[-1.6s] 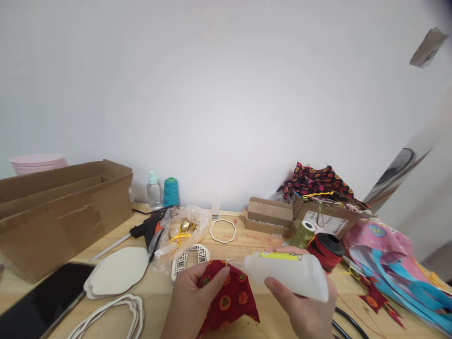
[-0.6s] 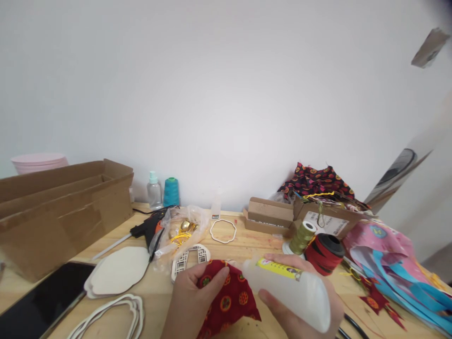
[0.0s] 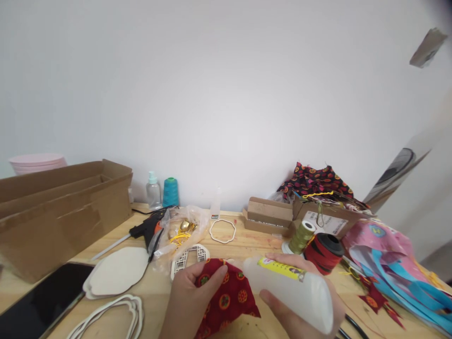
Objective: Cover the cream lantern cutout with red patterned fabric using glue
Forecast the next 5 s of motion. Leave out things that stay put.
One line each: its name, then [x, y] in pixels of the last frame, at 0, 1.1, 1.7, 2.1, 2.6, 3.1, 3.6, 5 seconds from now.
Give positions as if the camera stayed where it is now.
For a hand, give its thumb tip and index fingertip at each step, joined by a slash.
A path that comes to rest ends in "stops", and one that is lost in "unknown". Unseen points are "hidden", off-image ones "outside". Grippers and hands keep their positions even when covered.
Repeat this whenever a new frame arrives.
red patterned fabric on cream cutout: [225, 297] [220, 288] [225, 295] [225, 296] [225, 296] [224, 293] [223, 294] [219, 277]
white glue bottle with yellow label: [288, 289] [286, 286] [284, 293] [282, 294] [286, 292] [287, 289] [288, 295] [300, 293]
left hand: [229, 266]/[230, 265] [223, 259]/[223, 257] [234, 270]/[232, 271] [232, 269]/[231, 270] [232, 268]/[232, 270] [230, 267]/[231, 266] [229, 267]/[229, 266] [218, 257]/[217, 253]
right hand: [264, 295]/[279, 264] [263, 290]/[276, 263] [261, 300]/[275, 266] [261, 300]/[275, 267] [263, 299]/[277, 265] [263, 295]/[280, 266] [264, 295]/[279, 265] [271, 294]/[290, 265]

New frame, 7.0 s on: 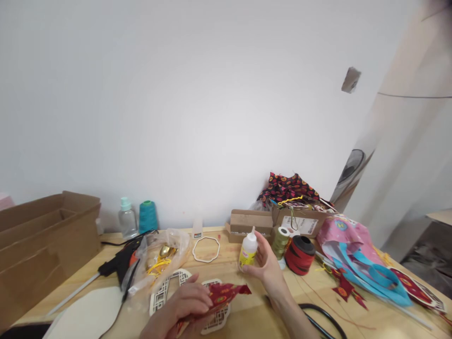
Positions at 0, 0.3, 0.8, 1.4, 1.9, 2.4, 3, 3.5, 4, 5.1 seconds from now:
red patterned fabric on cream cutout: hidden [218, 299] [204, 312] [214, 325] [215, 321] [216, 298] [217, 305] [213, 321] [210, 323] [204, 292]
right hand: [243, 266]/[253, 234] [244, 260]/[252, 236] [217, 298]/[216, 302] [221, 289]/[222, 300] [220, 303]/[217, 307] [232, 303]/[225, 310] [226, 295]/[220, 291] [229, 300]/[213, 302] [226, 295]/[221, 284] [246, 268]/[250, 249]

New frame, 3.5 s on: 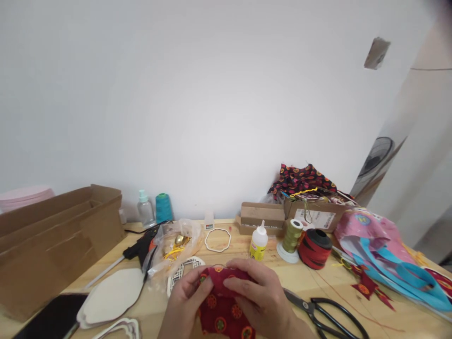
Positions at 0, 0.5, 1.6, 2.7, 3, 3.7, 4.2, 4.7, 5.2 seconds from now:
red patterned fabric on cream cutout: [224, 303] [221, 305] [215, 277] [221, 290] [219, 296] stops
white glue bottle with yellow label: [258, 242] [258, 242] [260, 247] [277, 274] [271, 280] [267, 292] [271, 286] [267, 294] [270, 294]
left hand: [215, 277]/[216, 269] [223, 272]/[220, 267] [209, 265]/[209, 258] [226, 280]/[228, 273] stops
right hand: [239, 286]/[224, 286] [236, 281]/[232, 271] [256, 257]/[260, 239] [255, 276]/[263, 260] [249, 287]/[260, 260] [242, 298]/[251, 269] [248, 288]/[259, 264] [241, 301]/[249, 270] [243, 300]/[252, 269]

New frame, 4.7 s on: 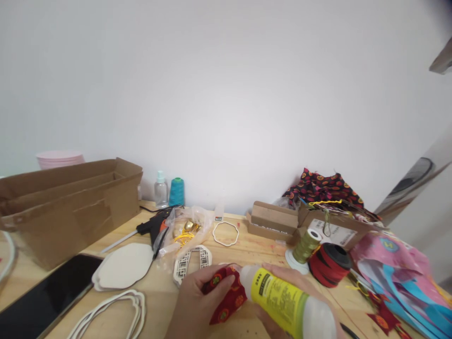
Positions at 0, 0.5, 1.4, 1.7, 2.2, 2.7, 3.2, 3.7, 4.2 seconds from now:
red patterned fabric on cream cutout: [226, 294] [227, 293] [226, 293] [232, 279] [227, 280] [228, 288] [228, 287] [231, 298] [234, 295]
white glue bottle with yellow label: [285, 302] [287, 303] [284, 305] [296, 283] [291, 246] [284, 247] [280, 250] [285, 249] [285, 249]
left hand: [237, 275]/[237, 269] [238, 275]/[237, 270] [237, 274]/[237, 265] [234, 272]/[235, 265] [221, 255]/[221, 248] [224, 258]/[226, 252] [217, 252]/[225, 253] [232, 272]/[235, 271] [226, 263]/[232, 267]
right hand: [256, 303]/[265, 272] [257, 302]/[268, 271] [257, 302]/[267, 271] [273, 274]/[287, 256] [313, 245]/[299, 227] [271, 248]/[282, 229] [273, 244]/[289, 228] [241, 276]/[241, 253] [249, 267]/[251, 248]

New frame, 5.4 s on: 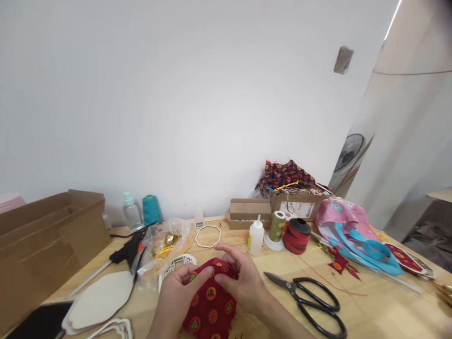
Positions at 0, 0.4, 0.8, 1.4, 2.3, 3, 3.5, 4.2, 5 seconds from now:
red patterned fabric on cream cutout: [211, 300] [223, 292] [219, 284] [212, 294] [222, 278] [211, 267] [212, 260] [213, 291] [209, 290]
left hand: [211, 268]/[207, 275] [217, 274]/[220, 261] [209, 266]/[210, 253] [212, 264]/[210, 265] [220, 274]/[224, 266] [206, 263]/[209, 252] [202, 257]/[207, 249] [215, 266]/[214, 270] [203, 258]/[204, 261]
right hand: [220, 278]/[217, 247] [221, 265]/[226, 241] [228, 263]/[226, 238] [217, 280]/[219, 242] [229, 248]/[232, 231] [219, 264]/[229, 230] [225, 250]/[226, 235] [218, 268]/[220, 244] [208, 278]/[211, 255]

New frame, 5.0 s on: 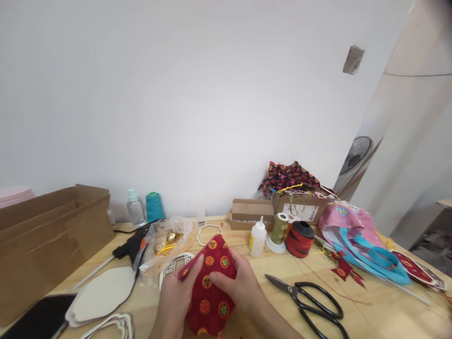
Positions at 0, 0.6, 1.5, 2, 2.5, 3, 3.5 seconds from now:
red patterned fabric on cream cutout: [210, 290] [213, 270] [209, 273] [219, 288] [222, 292] [218, 301] [205, 281]
large black scissors: [303, 299] [303, 299] [303, 299] [300, 298] [339, 290] [262, 294] [253, 294]
left hand: [205, 258]/[205, 260] [172, 268]/[203, 251] [206, 265]/[206, 256] [223, 278]/[221, 265] [227, 288]/[223, 274] [211, 282]/[215, 268] [227, 291]/[227, 265]
right hand: [209, 278]/[213, 254] [218, 268]/[219, 253] [286, 223]/[284, 218] [324, 316]/[295, 284] [329, 294]/[327, 270] [239, 290]/[252, 248] [237, 280]/[257, 259]

